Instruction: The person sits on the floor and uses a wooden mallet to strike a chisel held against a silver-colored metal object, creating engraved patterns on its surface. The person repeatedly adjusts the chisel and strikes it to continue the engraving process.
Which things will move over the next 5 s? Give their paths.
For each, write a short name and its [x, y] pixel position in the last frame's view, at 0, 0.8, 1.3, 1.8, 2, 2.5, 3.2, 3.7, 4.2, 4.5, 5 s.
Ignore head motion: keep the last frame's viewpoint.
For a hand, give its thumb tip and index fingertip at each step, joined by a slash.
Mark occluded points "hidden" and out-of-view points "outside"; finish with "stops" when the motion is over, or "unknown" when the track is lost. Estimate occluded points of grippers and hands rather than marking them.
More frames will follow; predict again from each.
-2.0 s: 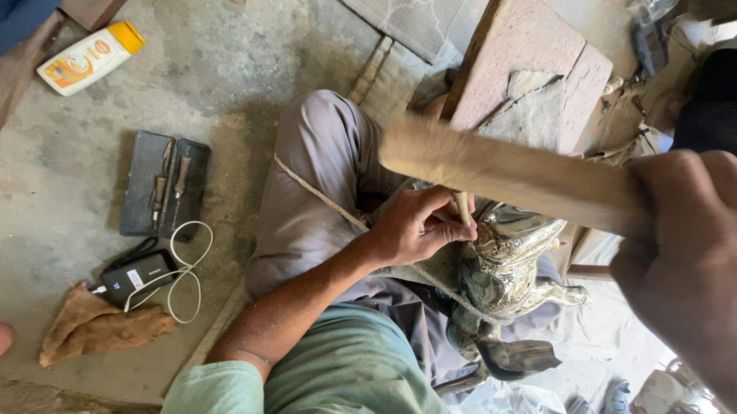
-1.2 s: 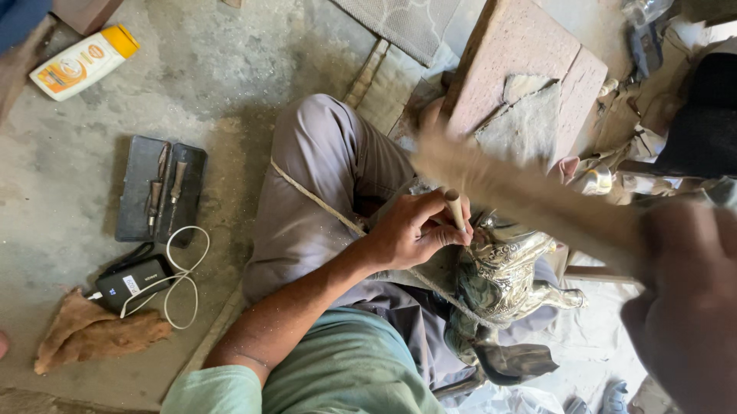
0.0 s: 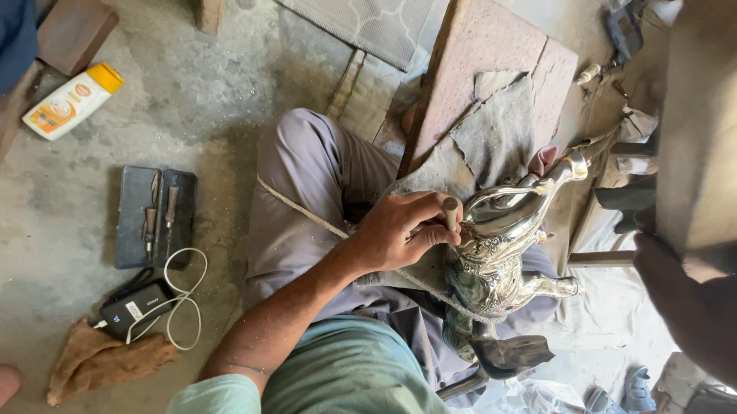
wooden bar mallet: [702, 184] [635, 251] [633, 214] [584, 153] [586, 150] [592, 209] [582, 244] [613, 222] [693, 277] [599, 267] [582, 281]
small metal chisel: [451, 220] [455, 231] [453, 216] [445, 217] [437, 220] [434, 227] [433, 232] [439, 228] [454, 238] stops
left hand: [461, 242]/[452, 223] [460, 245]/[464, 225] [462, 242]/[455, 225] [458, 242]/[448, 222] [453, 242]/[445, 227] [448, 247]/[441, 231] [447, 249]/[442, 236] [451, 249]/[445, 238] [461, 259]/[461, 239] [463, 259]/[464, 239] [459, 256]/[458, 237]
right hand: [657, 254]/[660, 242] [660, 281]/[654, 240] [631, 253]/[666, 215] [631, 194]/[632, 186] [622, 203]/[611, 185] [621, 220]/[621, 201] [621, 264]/[630, 231] [621, 278]/[644, 240] [622, 280]/[636, 246] [627, 293]/[643, 257] [618, 317]/[628, 299]

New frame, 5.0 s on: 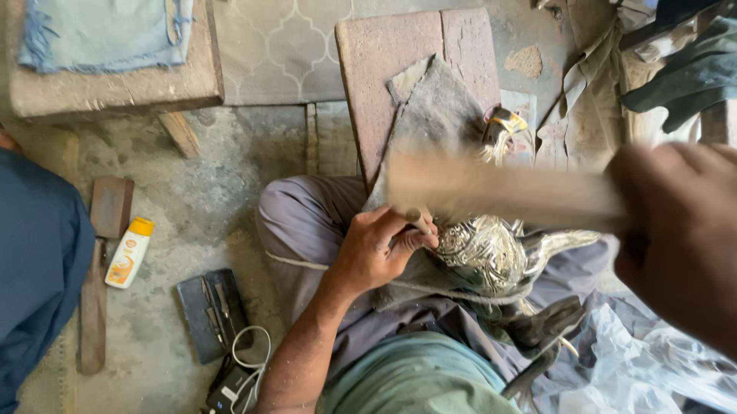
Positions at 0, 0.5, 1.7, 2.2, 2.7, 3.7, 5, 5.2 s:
wooden bar mallet: [570, 199] [598, 214] [589, 244] [687, 99] [558, 83] [510, 77] [540, 103] [545, 120]
small metal chisel: [421, 225] hidden [351, 217] [384, 179] [391, 172] [406, 170] [423, 183] [425, 185]
left hand: [434, 237]/[422, 222] [432, 238]/[424, 216] [370, 220]/[343, 202] [409, 182]/[377, 175] [414, 181]/[381, 160] [429, 183]/[405, 171] [443, 199]/[422, 174] [447, 202]/[425, 175]
right hand: [629, 217]/[624, 195] [609, 230]/[618, 202] [549, 254]/[552, 260] [604, 175]/[654, 151] [514, 77]/[524, 63] [570, 85]/[564, 68] [601, 128]/[598, 98] [597, 133]/[594, 105]

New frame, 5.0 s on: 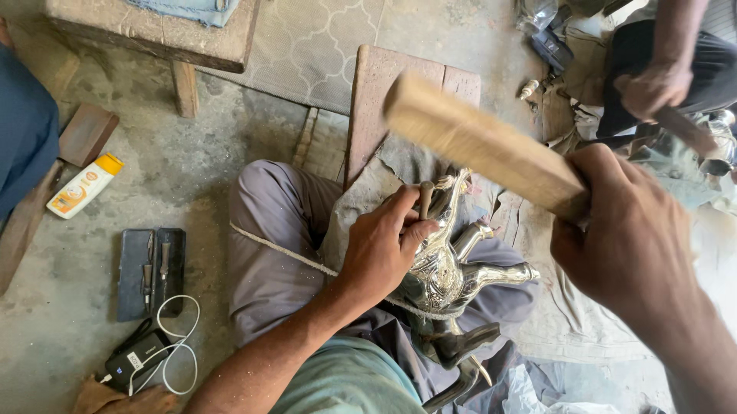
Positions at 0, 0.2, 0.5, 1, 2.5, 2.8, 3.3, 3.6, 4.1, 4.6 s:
wooden bar mallet: [536, 173] [536, 187] [548, 214] [558, 230] [555, 267] [584, 267] [550, 290] [577, 296] [553, 304] [602, 308]
small metal chisel: [424, 206] [425, 208] [431, 214] [433, 222] [461, 236] [460, 239] [466, 247] [468, 248] [467, 255] [477, 259]
left hand: [436, 225]/[425, 198] [439, 228]/[428, 200] [439, 230]/[433, 199] [443, 237]/[438, 205] [449, 249]/[464, 223] [446, 239]/[467, 228] [448, 246]/[472, 232] [446, 248]/[478, 234] [444, 248]/[476, 238] [446, 246]/[477, 243]
right hand: [576, 206]/[580, 182] [572, 210]/[576, 187] [580, 231]/[581, 203] [582, 246]/[582, 220] [550, 291]/[566, 273] [548, 300]/[564, 284] [531, 309]/[550, 292] [532, 318]/[548, 308] [530, 307]/[544, 304] [538, 306]/[545, 303]

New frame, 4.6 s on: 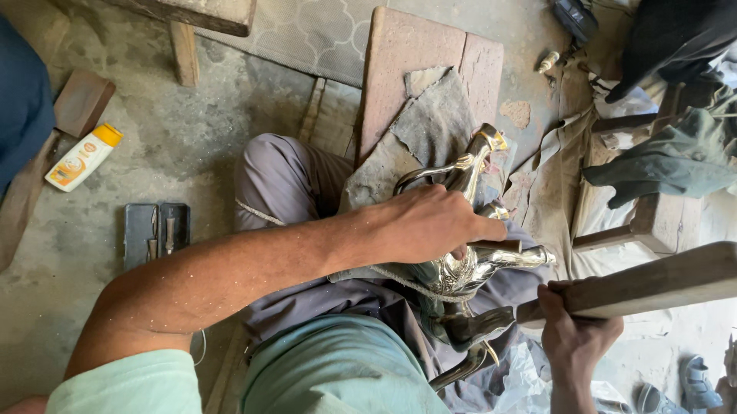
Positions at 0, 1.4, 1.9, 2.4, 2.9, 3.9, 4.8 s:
wooden bar mallet: [616, 293] [571, 296] [617, 312] [620, 334] [626, 373] [627, 348] [619, 323]
small metal chisel: [493, 245] [491, 260] [492, 264] [490, 266] [486, 272] [471, 254] [468, 260]
left hand: [461, 231]/[493, 229] [464, 240]/[500, 244] [468, 245]/[491, 244] [468, 233]/[493, 243] [458, 231]/[482, 248] [454, 231]/[471, 232] [452, 220]/[473, 235]
right hand: [549, 290]/[556, 287] [556, 291]/[575, 290] [557, 290]/[588, 285] [562, 286]/[598, 294] [555, 298]/[590, 300] [561, 283]/[593, 296] [586, 288]/[616, 289]

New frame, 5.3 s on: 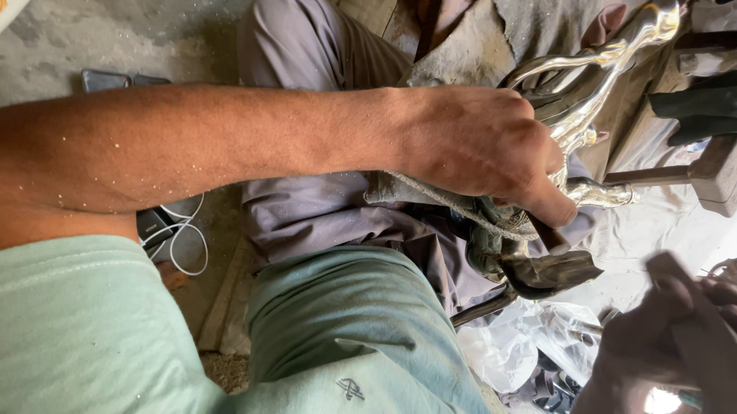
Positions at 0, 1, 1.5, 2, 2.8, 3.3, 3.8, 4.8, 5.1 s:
wooden bar mallet: [705, 334] [626, 303] [598, 259] [548, 273] [577, 294] [675, 286] [714, 186] [673, 170] [640, 186]
small metal chisel: [546, 233] [507, 245] [379, 142] [351, 156] [501, 124] [559, 134] [548, 144] [538, 136] [527, 141]
left hand: [540, 177]/[553, 193] [533, 194]/[531, 210] [402, 157]/[396, 148] [378, 176]/[370, 157] [504, 157]/[512, 116] [552, 174]/[572, 120] [530, 182]/[561, 130] [528, 178]/[539, 128] [525, 181]/[522, 137]
right hand: [647, 263]/[705, 275] [664, 282]/[683, 282] [552, 263]/[556, 262] [514, 271]/[512, 271] [542, 285]/[539, 293] [600, 301]/[623, 306] [650, 242]/[722, 217] [656, 248]/[711, 198] [681, 242]/outside

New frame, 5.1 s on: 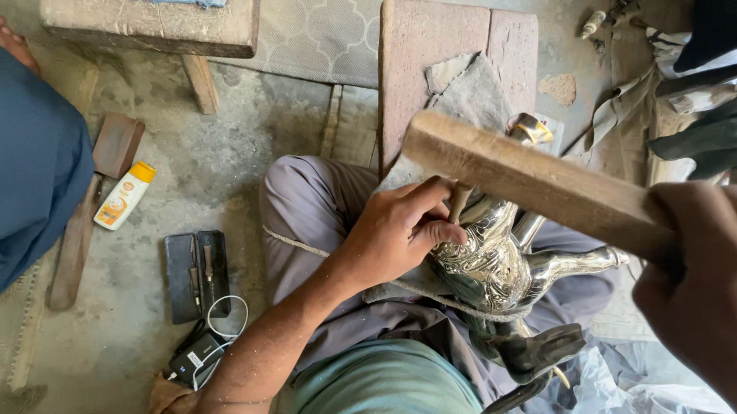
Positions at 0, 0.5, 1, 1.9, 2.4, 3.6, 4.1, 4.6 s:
wooden bar mallet: [587, 207] [567, 190] [552, 190] [556, 211] [552, 228] [536, 265] [638, 256] [582, 280]
small metal chisel: [457, 207] [450, 214] [447, 211] [450, 225] hidden hidden [280, 249] [431, 212]
left hand: [467, 235]/[453, 205] [462, 241]/[446, 222] [457, 240]/[447, 221] [453, 240]/[453, 229] [453, 248]/[450, 236] [423, 254]/[431, 243] [303, 254]/[287, 240] [441, 228]/[437, 192]
right hand: [648, 245]/[667, 190] [633, 233]/[640, 182] [611, 233]/[631, 188] [621, 247]/[613, 202] [619, 259]/[626, 217] [598, 272]/[613, 244] [583, 281]/[600, 291] [538, 291]/[546, 295]

